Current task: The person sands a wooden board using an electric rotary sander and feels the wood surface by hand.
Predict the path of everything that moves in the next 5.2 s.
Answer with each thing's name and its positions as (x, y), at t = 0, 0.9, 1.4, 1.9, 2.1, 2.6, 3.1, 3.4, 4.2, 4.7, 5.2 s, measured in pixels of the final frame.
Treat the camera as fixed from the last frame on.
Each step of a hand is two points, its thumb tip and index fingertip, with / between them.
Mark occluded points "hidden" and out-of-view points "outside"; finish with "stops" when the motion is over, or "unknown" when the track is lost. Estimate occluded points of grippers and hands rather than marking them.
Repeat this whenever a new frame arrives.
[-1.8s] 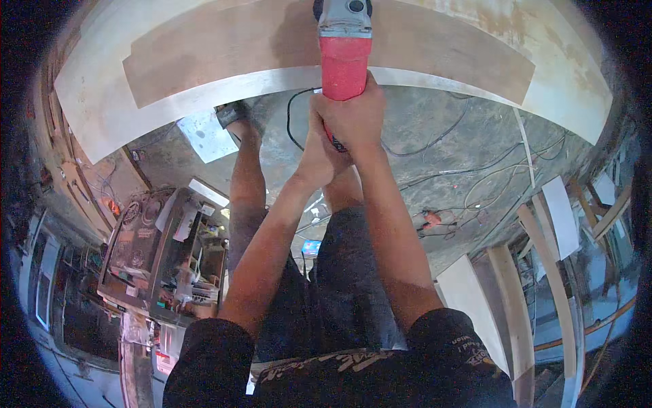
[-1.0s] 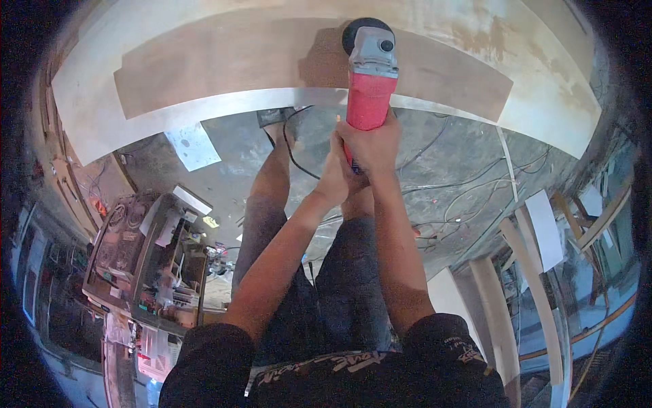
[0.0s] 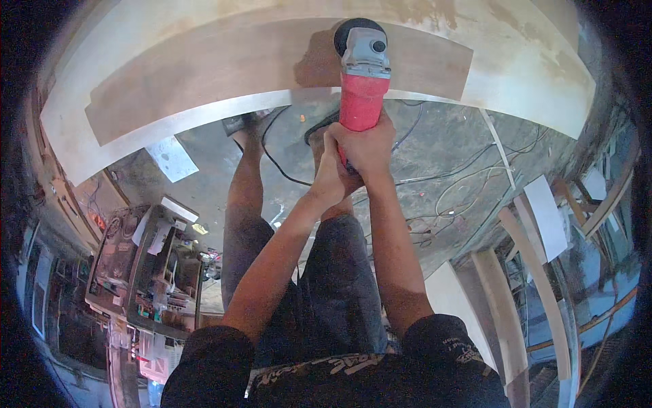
red and silver electric rotary sander: (363, 91) (423, 92) (442, 97) (452, 104) (444, 101) (360, 112) (168, 135) (123, 155) (136, 151) (135, 142) (117, 158)
left hand: (376, 167)/(345, 131) (419, 161)/(400, 124) (433, 143)/(414, 130) (433, 134)/(432, 139) (434, 160)/(417, 132) (357, 181)/(335, 148) (209, 188)/(185, 163) (167, 188)/(156, 172) (181, 184)/(164, 168) (162, 182)/(159, 160) (149, 186)/(153, 168)
right hand: (335, 121)/(358, 103) (396, 115)/(411, 106) (419, 117)/(431, 113) (431, 120)/(441, 119) (423, 117)/(436, 112) (330, 141)/(353, 127) (152, 167)/(165, 142) (122, 183)/(132, 160) (133, 181)/(144, 156) (133, 174)/(146, 149) (124, 186)/(135, 159)

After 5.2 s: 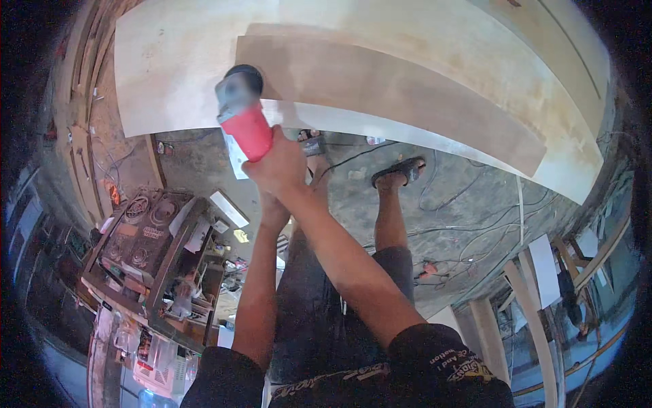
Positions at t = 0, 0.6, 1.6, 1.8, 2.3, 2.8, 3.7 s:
red and silver electric rotary sander: (246, 122) (323, 133) (358, 144) (364, 141) (394, 143) (408, 154) (406, 158)
left hand: (286, 173)/(283, 155) (343, 180)/(333, 155) (375, 207)/(359, 176) (375, 202)/(360, 175) (399, 206)/(381, 169) (407, 213)/(391, 180) (408, 208)/(397, 185)
right hand: (250, 160)/(274, 135) (312, 164)/(335, 146) (342, 171)/(364, 156) (348, 168)/(369, 152) (375, 167)/(395, 153) (393, 177)/(411, 167) (399, 184)/(412, 173)

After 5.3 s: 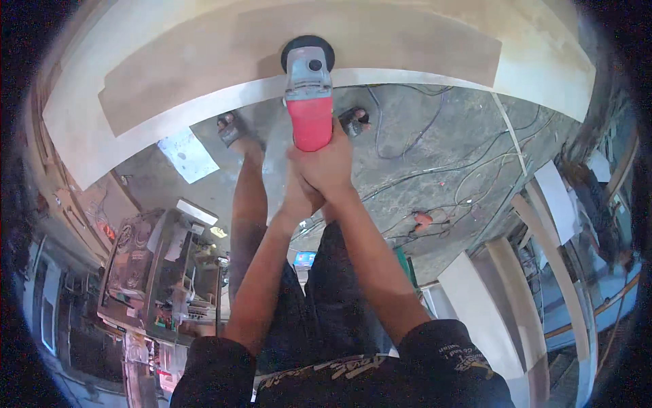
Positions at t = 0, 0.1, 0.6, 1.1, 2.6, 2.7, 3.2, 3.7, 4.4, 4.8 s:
red and silver electric rotary sander: (310, 110) (320, 106) (355, 100) (384, 103) (401, 93) (404, 92) (436, 100) (454, 103) (406, 81) (199, 95)
left hand: (309, 171)/(321, 143) (336, 168)/(329, 144) (341, 143)/(357, 134) (388, 168)/(377, 137) (414, 141)/(408, 119) (415, 151)/(407, 124) (445, 167)/(424, 126) (437, 138)/(432, 126) (420, 159)/(394, 117) (259, 159)/(222, 126)
right hand: (293, 144)/(315, 123) (302, 141)/(324, 121) (338, 129)/(357, 115) (363, 129)/(384, 113) (388, 122)/(400, 110) (394, 121)/(407, 109) (422, 122)/(434, 112) (438, 122)/(449, 112) (393, 110)/(408, 94) (200, 135)/(222, 110)

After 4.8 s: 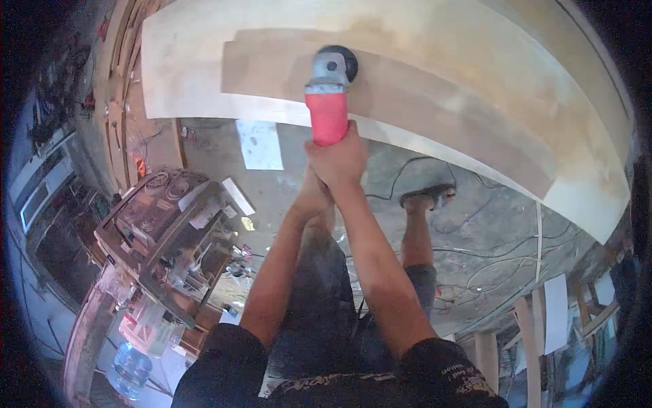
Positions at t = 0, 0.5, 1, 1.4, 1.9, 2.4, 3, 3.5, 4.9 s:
red and silver electric rotary sander: (327, 106) (237, 83) (294, 88) (337, 99) (379, 114) (411, 129) (451, 149) (469, 160) (520, 182)
left hand: (354, 187)/(333, 143) (273, 147)/(262, 119) (305, 161)/(304, 127) (345, 185)/(341, 139) (377, 191)/(367, 141) (400, 206)/(395, 156) (430, 220)/(428, 169) (444, 227)/(446, 178) (494, 242)/(494, 196)
right hand: (313, 140)/(339, 130) (228, 116)/(252, 100) (275, 121)/(304, 109) (314, 127)/(342, 119) (352, 138)/(378, 132) (386, 151)/(409, 147) (427, 165)/(446, 163) (445, 173)/(460, 171) (501, 194)/(510, 191)

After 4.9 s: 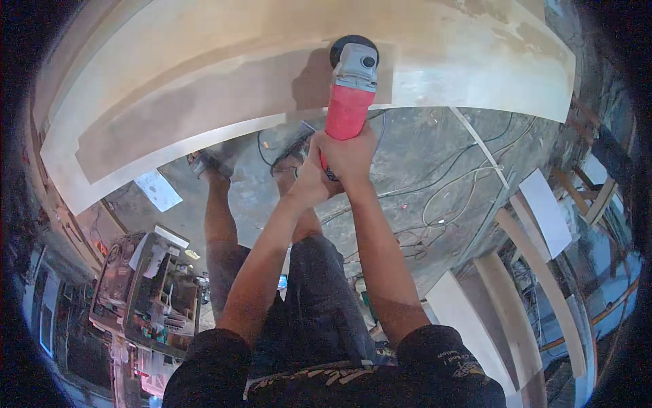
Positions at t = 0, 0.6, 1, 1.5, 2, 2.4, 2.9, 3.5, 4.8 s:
red and silver electric rotary sander: (350, 99) (384, 97) (286, 96) (117, 157) (90, 163) (130, 144) (170, 131) (231, 110) (351, 94)
left hand: (355, 184)/(330, 131) (381, 177)/(359, 126) (311, 180)/(282, 135) (163, 200)/(143, 183) (124, 197)/(113, 181) (169, 203)/(155, 168) (203, 197)/(189, 157) (251, 190)/(235, 149) (349, 182)/(328, 127)
right hand: (317, 129)/(340, 117) (352, 122)/(368, 117) (262, 135)/(288, 115) (119, 191)/(132, 166) (97, 190)/(106, 171) (126, 178)/(139, 156) (160, 166)/(179, 145) (207, 147)/(228, 131) (317, 123)/(340, 116)

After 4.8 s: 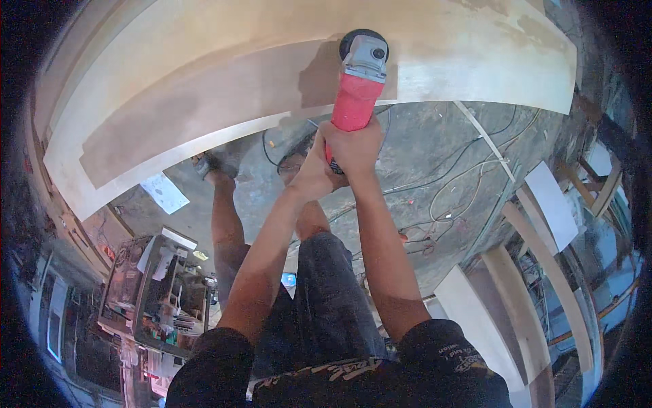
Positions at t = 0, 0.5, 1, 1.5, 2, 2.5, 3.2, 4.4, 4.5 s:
red and silver electric rotary sander: (359, 91) (389, 93) (372, 87) (377, 92) (379, 100) (260, 125) (117, 165) (177, 150) (180, 146)
left hand: (359, 178)/(337, 124) (384, 174)/(365, 120) (371, 169)/(348, 118) (212, 96)/(181, 78) (225, 104)/(198, 82) (165, 164)/(138, 159) (114, 198)/(119, 188) (115, 137)/(93, 143) (117, 136)/(94, 142)
right hand: (326, 120)/(348, 113) (355, 116)/(373, 110) (340, 115)/(359, 106) (331, 124)/(353, 112) (333, 122)/(356, 113) (240, 154)/(253, 142) (122, 191)/(129, 169) (170, 181)/(183, 161) (170, 179)/(186, 160)

